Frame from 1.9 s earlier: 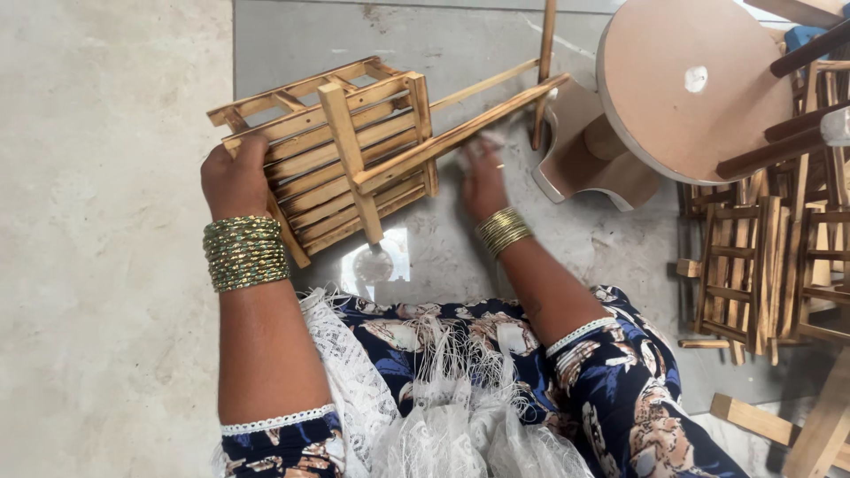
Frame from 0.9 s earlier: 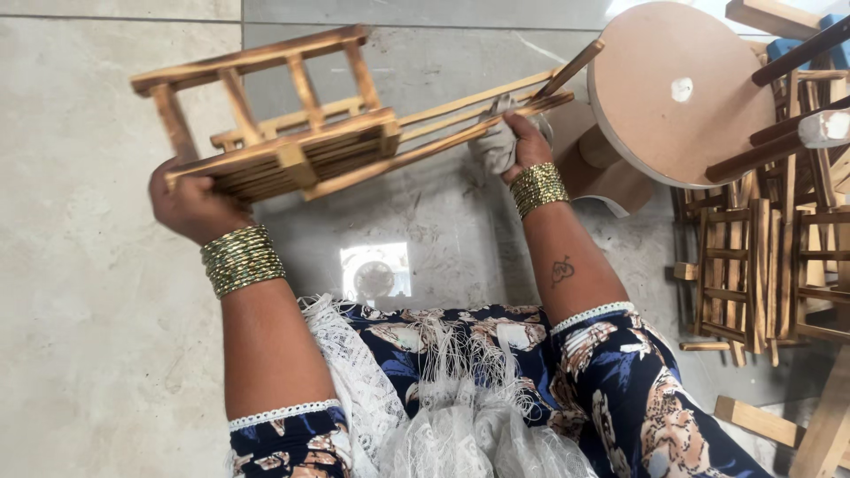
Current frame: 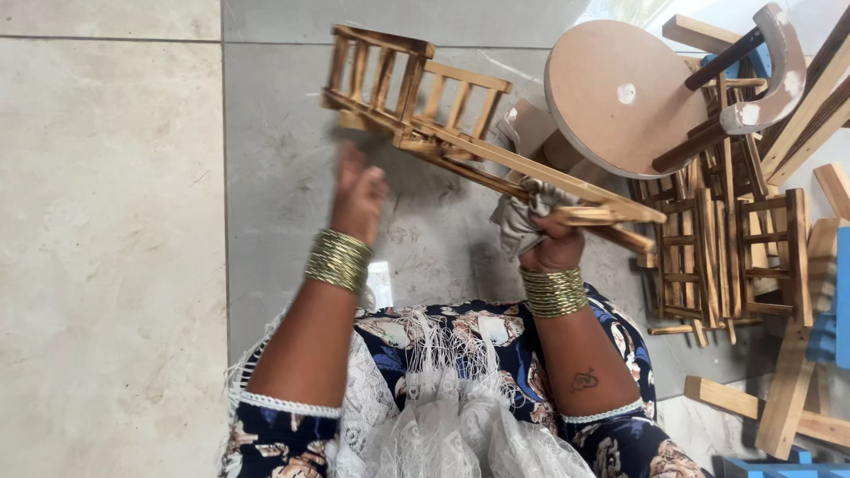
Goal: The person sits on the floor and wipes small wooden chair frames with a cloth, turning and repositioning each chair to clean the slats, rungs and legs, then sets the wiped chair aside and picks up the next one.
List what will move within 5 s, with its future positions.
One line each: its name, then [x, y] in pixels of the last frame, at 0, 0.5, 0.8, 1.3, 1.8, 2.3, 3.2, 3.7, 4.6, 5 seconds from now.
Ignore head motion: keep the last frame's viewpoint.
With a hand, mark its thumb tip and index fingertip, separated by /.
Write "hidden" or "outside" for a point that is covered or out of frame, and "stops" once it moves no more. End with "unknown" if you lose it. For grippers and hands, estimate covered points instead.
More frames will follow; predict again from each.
dark scorched wooden slatted frame with long poles: [428, 130] [411, 122] [405, 122] [405, 124] [404, 124] [401, 126] [399, 129] [397, 124] stops
crumpled grey-white cloth: [525, 219] [479, 218] [487, 212] [504, 199] [512, 205] [499, 220] [499, 208] [420, 171] [430, 213] [387, 171]
left hand: [375, 170]/[353, 139] [471, 260]/[459, 226] [435, 241]/[444, 233] [424, 239]/[430, 232] [434, 242]/[430, 234] [428, 237]/[418, 228] [430, 247]/[434, 246] [441, 261]/[458, 270] [441, 257]/[460, 264] [448, 263]/[467, 270]
right hand: [542, 216]/[535, 188] [445, 230]/[456, 205] [451, 252]/[453, 221] [490, 249]/[502, 210] [512, 219]/[516, 199] [497, 223]/[492, 209] [519, 217]/[518, 197] [426, 183]/[409, 167] [451, 244]/[432, 225] [386, 182]/[365, 172]

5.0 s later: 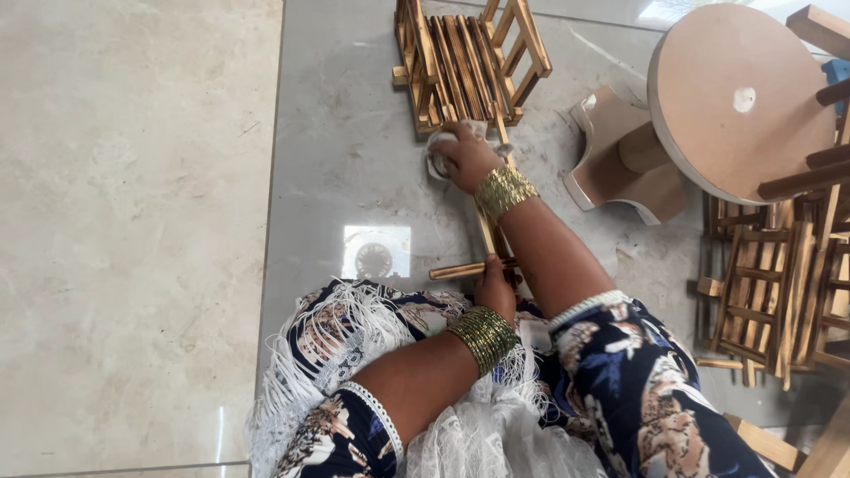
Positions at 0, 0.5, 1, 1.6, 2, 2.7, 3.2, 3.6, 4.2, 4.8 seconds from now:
dark scorched wooden slatted frame with long poles: [465, 93] [469, 93] [467, 93] [472, 84] [473, 90] [465, 85] [467, 90] [474, 86] [475, 84] [481, 82]
crumpled grey-white cloth: [446, 149] [462, 211] [507, 223] [491, 140] [518, 227] [500, 138] [502, 140] [571, 214] [599, 203] [598, 199]
left hand: [491, 254]/[509, 263] [496, 259]/[508, 260] [476, 242]/[495, 251] [480, 245]/[488, 255] [485, 238]/[498, 244] [481, 240]/[495, 248] [490, 241]/[505, 248] [497, 231]/[506, 234] [501, 225]/[495, 224] [488, 207]/[493, 212]
right hand: [443, 160]/[422, 147] [473, 231]/[450, 223] [513, 254]/[503, 223] [488, 160]/[476, 134] [529, 258]/[511, 238] [475, 177]/[465, 170] [481, 188]/[466, 169] [584, 244]/[572, 219] [605, 231]/[599, 204] [589, 235]/[589, 203]

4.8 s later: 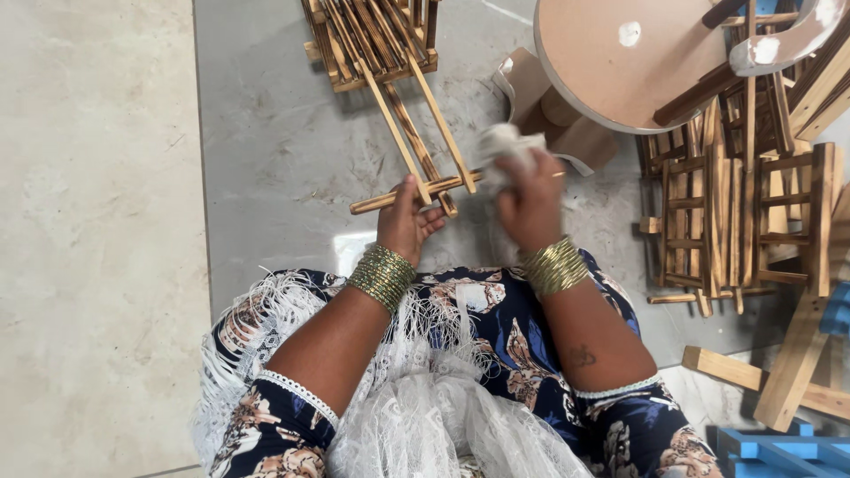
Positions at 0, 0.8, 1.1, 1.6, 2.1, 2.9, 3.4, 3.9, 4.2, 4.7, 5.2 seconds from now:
dark scorched wooden slatted frame with long poles: [380, 58] [373, 54] [379, 59] [376, 69] [380, 84] [382, 89] [411, 20] outside [813, 10] outside outside
crumpled grey-white cloth: [509, 153] [454, 197] [467, 201] [500, 172] [491, 189] [468, 211] [466, 191] [539, 195] [657, 222] [797, 298] [803, 282]
left hand: [411, 179]/[423, 184] [406, 178]/[406, 181] [421, 196]/[415, 183] [401, 192]/[407, 182] [411, 202]/[423, 206] [414, 214]/[424, 217] [426, 265]/[426, 213] [454, 305]/[469, 225] [553, 317]/[568, 253] [754, 300]/[774, 253] [773, 261]/[766, 227]
right hand: [508, 189]/[500, 158] [474, 214]/[464, 187] [485, 218]/[477, 185] [514, 195]/[504, 159] [508, 165]/[491, 172] [470, 211]/[462, 191] [481, 192]/[469, 166] [535, 218]/[560, 147] [664, 245]/[693, 178] [789, 341]/[826, 293] [839, 314]/[824, 288]

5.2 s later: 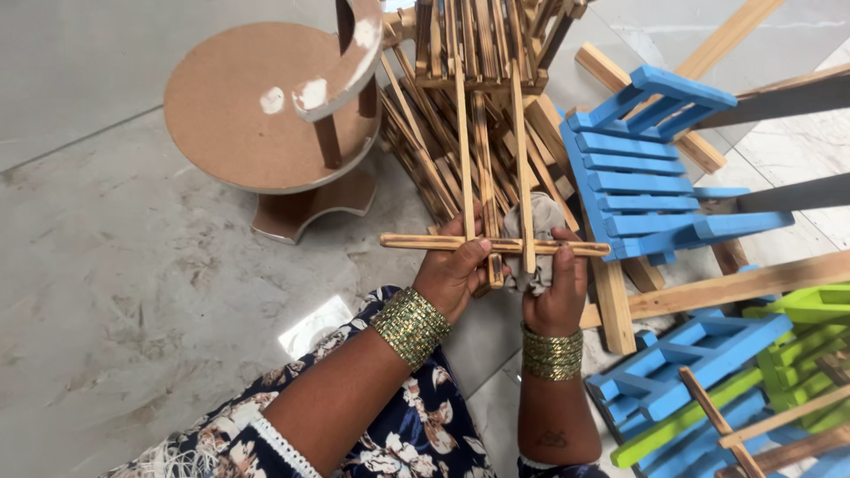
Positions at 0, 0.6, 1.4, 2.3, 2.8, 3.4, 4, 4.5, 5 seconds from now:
dark scorched wooden slatted frame with long poles: [483, 64] [468, 112] [442, 108] [443, 122] [461, 142] stops
crumpled grey-white cloth: [535, 236] [544, 271] [532, 245] [522, 267] [543, 294] outside [816, 446] [797, 476] [599, 428]
lighter wooden slatted frame with long poles: [790, 436] [790, 436] [790, 436] [790, 436] [790, 436] outside outside outside outside
left hand: [484, 240]/[483, 205] [506, 297]/[498, 266] [504, 267]/[491, 245] [468, 294]/[429, 266] [464, 321]/[412, 269] [458, 334]/[437, 286] [445, 359]/[451, 330] [462, 376]/[469, 351] [450, 399]/[474, 357]
right hand: [569, 251]/[554, 233] [577, 284]/[561, 268] [566, 245]/[551, 232] [543, 253]/[539, 253] [542, 300]/[564, 282] [815, 471]/outside [826, 433]/[841, 422] [830, 476]/outside [587, 418]/[644, 429]

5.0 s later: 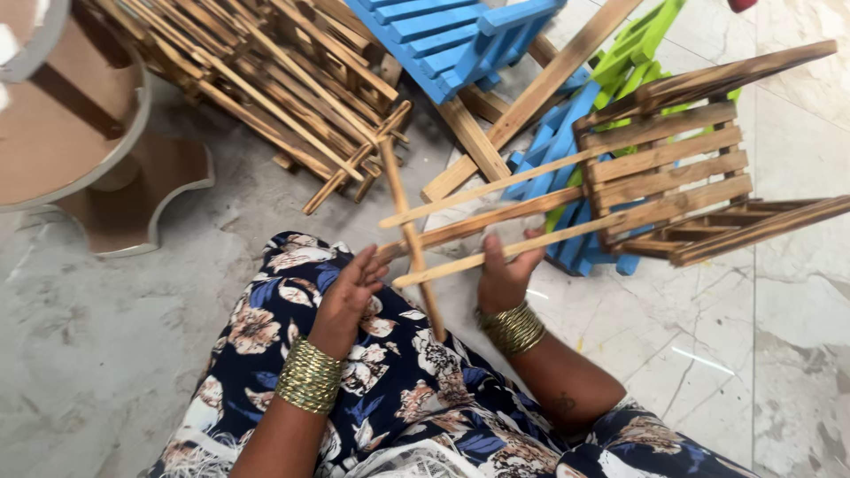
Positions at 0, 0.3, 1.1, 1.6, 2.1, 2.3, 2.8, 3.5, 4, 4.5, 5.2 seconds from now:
crumpled grey-white cloth: [502, 242] [419, 284] [138, 421] [70, 414] [75, 368] [76, 370] [104, 322] [85, 358] [18, 324] [23, 436] outside
lighter wooden slatted frame with long poles: [624, 179] [550, 215] [44, 244] outside outside outside outside outside outside outside outside
left hand: [368, 284]/[372, 242] [313, 325]/[296, 307] outside outside [166, 438]/[113, 435] outside/[107, 434] [81, 455]/[114, 388] [153, 427]/[164, 390] [139, 443]/[161, 391] [140, 438]/[167, 383] [177, 391]/[192, 354]
right hand: [490, 240]/[532, 222] [394, 331]/[454, 277] [155, 457]/[145, 407] [63, 407]/[35, 392] [66, 361]/[43, 359] [52, 362]/[35, 360] [91, 333]/[94, 321] [103, 368]/[64, 364] [31, 339]/[3, 322] [89, 429]/[20, 427] outside

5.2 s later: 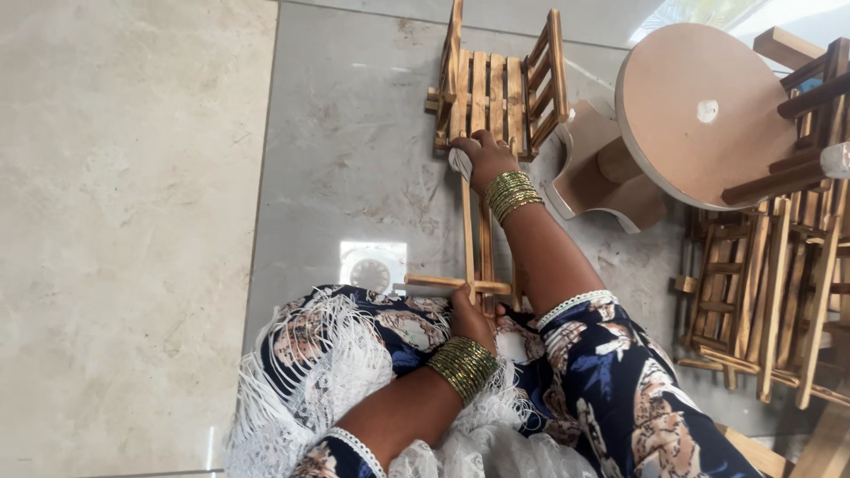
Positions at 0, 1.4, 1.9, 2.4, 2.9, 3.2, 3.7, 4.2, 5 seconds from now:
crumpled grey-white cloth: [461, 161] [518, 272] [557, 273] [539, 280] [504, 327] [511, 322] [544, 288] [511, 327] [503, 275]
lighter wooden slatted frame with long poles: [487, 117] [489, 130] [492, 134] [500, 129] stops
left hand: [462, 283]/[488, 278] [449, 251]/[462, 240] [459, 253]/[474, 244] [466, 246]/[485, 240] [465, 250]/[483, 245] [463, 250]/[481, 245] [466, 247]/[486, 241] stops
right hand: [468, 165]/[450, 139] [531, 292]/[529, 255] [570, 286]/[569, 258] [561, 306]/[546, 296] [513, 330]/[500, 285] [520, 320]/[520, 279] [577, 305]/[584, 306] [516, 315]/[512, 295] [517, 314]/[498, 277]

